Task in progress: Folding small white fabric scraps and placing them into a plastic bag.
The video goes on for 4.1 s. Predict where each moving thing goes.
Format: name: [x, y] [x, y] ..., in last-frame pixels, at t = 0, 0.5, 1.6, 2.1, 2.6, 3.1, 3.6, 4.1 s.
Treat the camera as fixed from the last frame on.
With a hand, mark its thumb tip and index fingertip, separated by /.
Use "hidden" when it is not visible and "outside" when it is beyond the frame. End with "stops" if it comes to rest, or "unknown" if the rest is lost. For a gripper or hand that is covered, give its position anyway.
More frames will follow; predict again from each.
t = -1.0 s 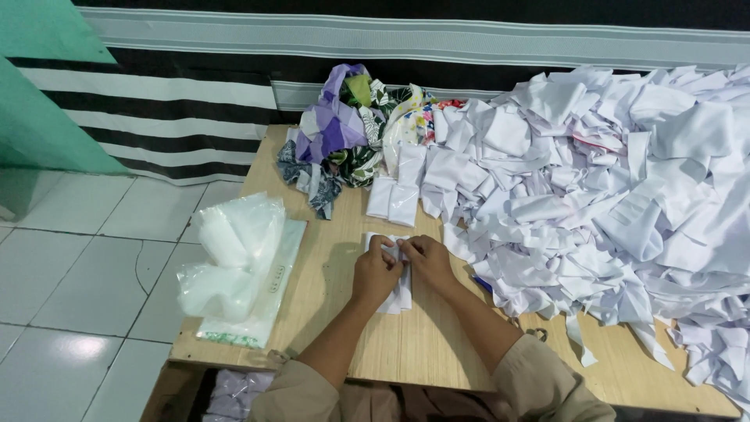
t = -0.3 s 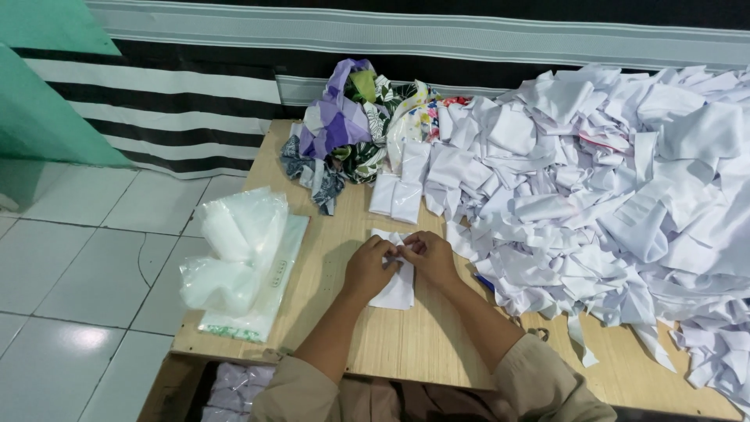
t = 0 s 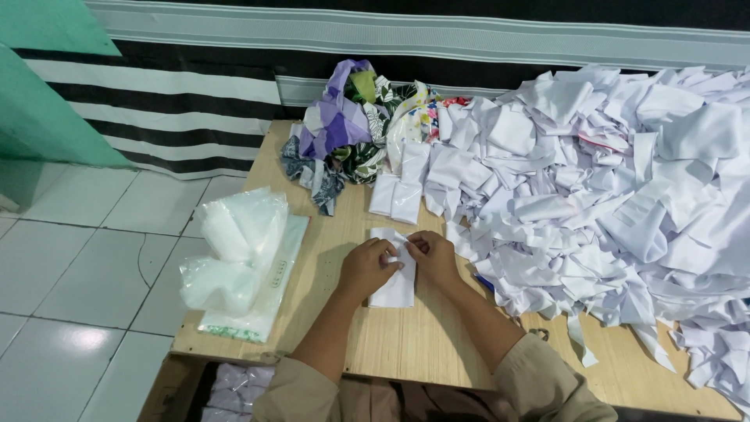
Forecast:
small white fabric piece: [394, 270] [392, 270] [394, 251] stops
left hand: [396, 266]/[392, 259] [391, 297]/[387, 277] [383, 245]/[376, 230] [374, 265]/[384, 264] [383, 303]/[387, 276] [385, 271]/[383, 268] [385, 268]/[380, 261] [384, 272]/[387, 270]
right hand: [409, 247]/[409, 242] [398, 252]/[394, 246] [412, 246]/[420, 231] [424, 267]/[413, 266] [415, 261]/[417, 262] [418, 258]/[417, 256] [419, 261]/[421, 255] [416, 260]/[413, 257]

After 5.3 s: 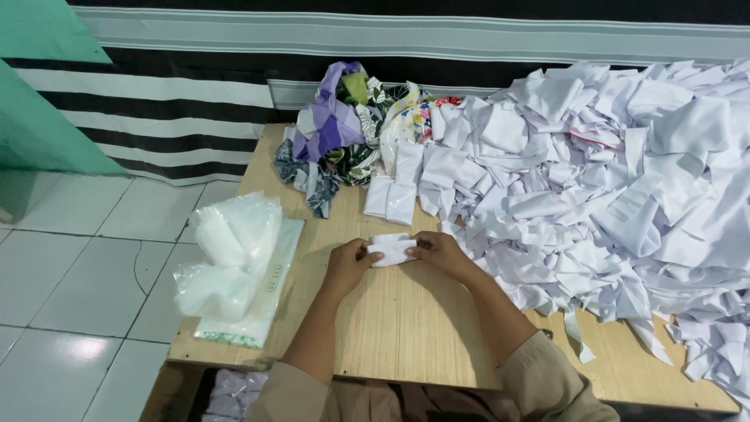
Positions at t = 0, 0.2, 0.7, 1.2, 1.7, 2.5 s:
small white fabric piece: [391, 250] [392, 247] [393, 248] [399, 253] [403, 250] [443, 206]
left hand: [378, 254]/[372, 251] [376, 244]/[370, 243] [381, 243]/[370, 239] [391, 248]/[381, 250] [393, 245]/[382, 231] [416, 220]/[401, 206]
right hand: [411, 252]/[412, 249] [410, 242]/[408, 241] [407, 246]/[409, 237] [408, 249]/[414, 250] [405, 249]/[404, 238] [452, 213]/[452, 195]

